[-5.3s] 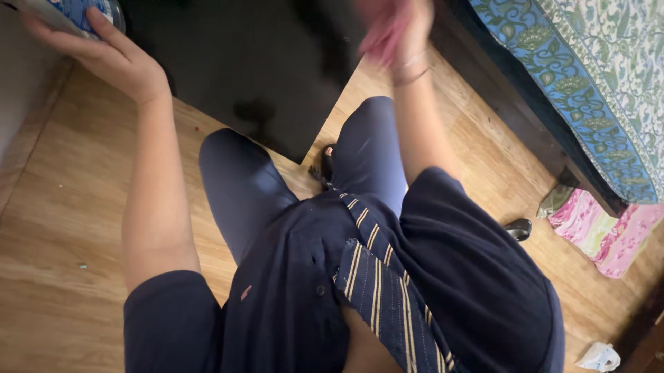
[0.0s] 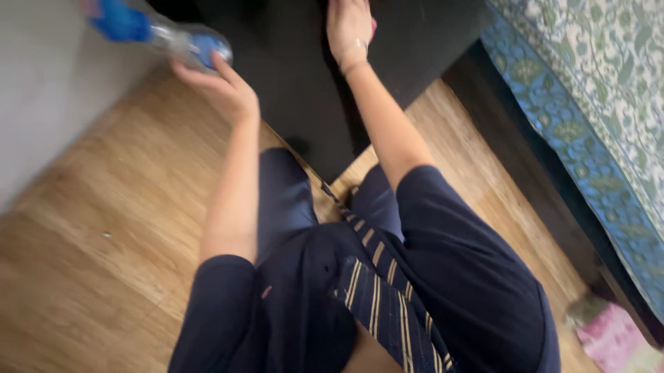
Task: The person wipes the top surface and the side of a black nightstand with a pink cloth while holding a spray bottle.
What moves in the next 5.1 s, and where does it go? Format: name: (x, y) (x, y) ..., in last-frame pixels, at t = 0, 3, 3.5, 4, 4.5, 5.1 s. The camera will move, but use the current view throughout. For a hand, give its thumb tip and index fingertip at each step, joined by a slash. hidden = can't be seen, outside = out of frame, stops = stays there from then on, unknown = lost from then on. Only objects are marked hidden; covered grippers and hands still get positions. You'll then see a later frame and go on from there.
pink cloth: (371, 25) (274, 18) hidden hidden hidden (358, 123)
clear spray bottle with blue trigger head: (168, 39) (179, 11) (159, 9) (150, 23) (182, 41) (171, 31)
left hand: (213, 53)/(172, 55) (222, 51)/(177, 38) (204, 48)/(155, 39) (170, 43)/(123, 33) (179, 40)/(144, 29) (176, 46)/(133, 35)
right hand: (321, 2)/outside (268, 16)/outside unknown

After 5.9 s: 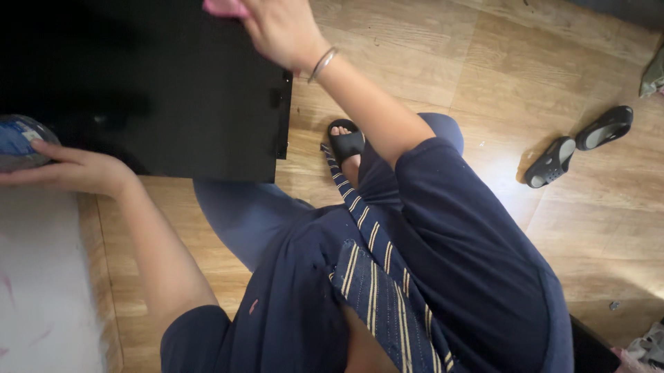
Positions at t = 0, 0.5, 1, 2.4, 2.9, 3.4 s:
pink cloth: (226, 7) (264, 7) (291, 7) hidden hidden outside
clear spray bottle with blue trigger head: (21, 143) (12, 156) (9, 136) outside (12, 127) (11, 110)
left hand: (41, 147)/outside (43, 158)/outside (47, 140)/(1, 166) (53, 129)/(7, 159) (65, 129)/(17, 154) (67, 108)/(14, 130)

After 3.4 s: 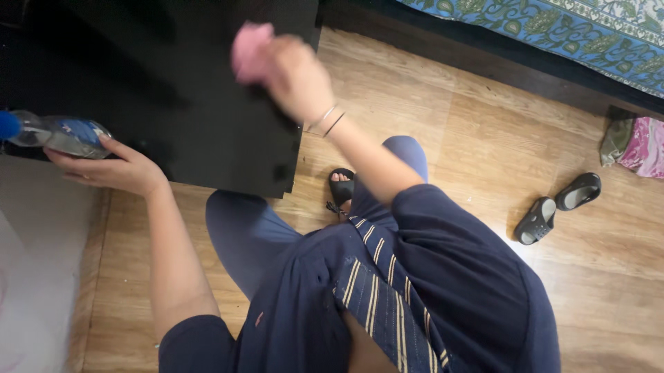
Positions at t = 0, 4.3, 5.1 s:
pink cloth: (254, 54) outside (121, 115)
clear spray bottle with blue trigger head: (52, 134) (89, 136) (88, 178)
left hand: (99, 137)/(48, 151) (127, 140)/(72, 147) (145, 171)/(101, 188)
right hand: (274, 79)/(269, 47) outside (112, 144)/(75, 120)

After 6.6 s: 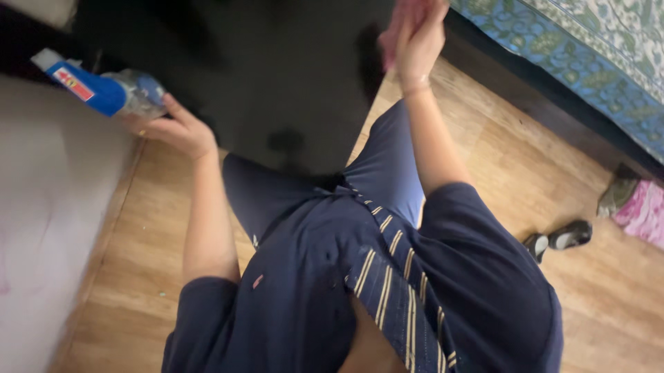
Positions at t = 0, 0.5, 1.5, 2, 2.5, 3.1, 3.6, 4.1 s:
pink cloth: (399, 31) (190, 75) hidden hidden (357, 19) (297, 80) (290, 114) (284, 148)
clear spray bottle with blue trigger head: (116, 93) (84, 124) (98, 95) (93, 96) (96, 87) (103, 106) (104, 106) (120, 97)
left hand: (167, 97)/(121, 111) (147, 106)/(125, 111) (156, 97)/(109, 111) (153, 102)/(111, 114) (150, 97)/(110, 107) (141, 116)/(99, 128) (142, 115)/(99, 127) (155, 105)/(114, 113)
right hand: (411, 12)/outside (204, 124)/(168, 102) unknown

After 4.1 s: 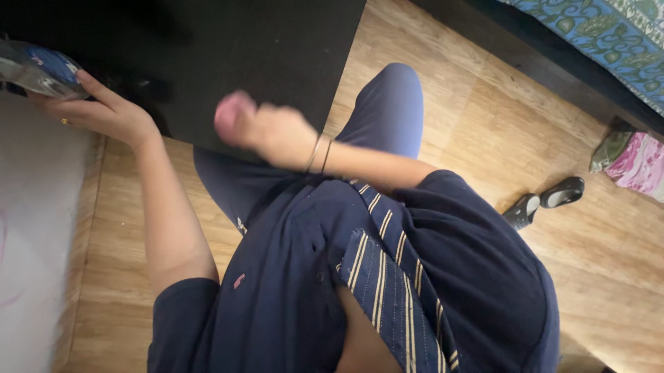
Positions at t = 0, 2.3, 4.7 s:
pink cloth: (234, 116) (26, 0) hidden
clear spray bottle with blue trigger head: (33, 70) (101, 179) (9, 22)
left hand: (81, 78)/(31, 90) (120, 144)/(65, 144) (65, 33)/(9, 41)
right hand: (260, 137)/(232, 126) (68, 26)/outside outside

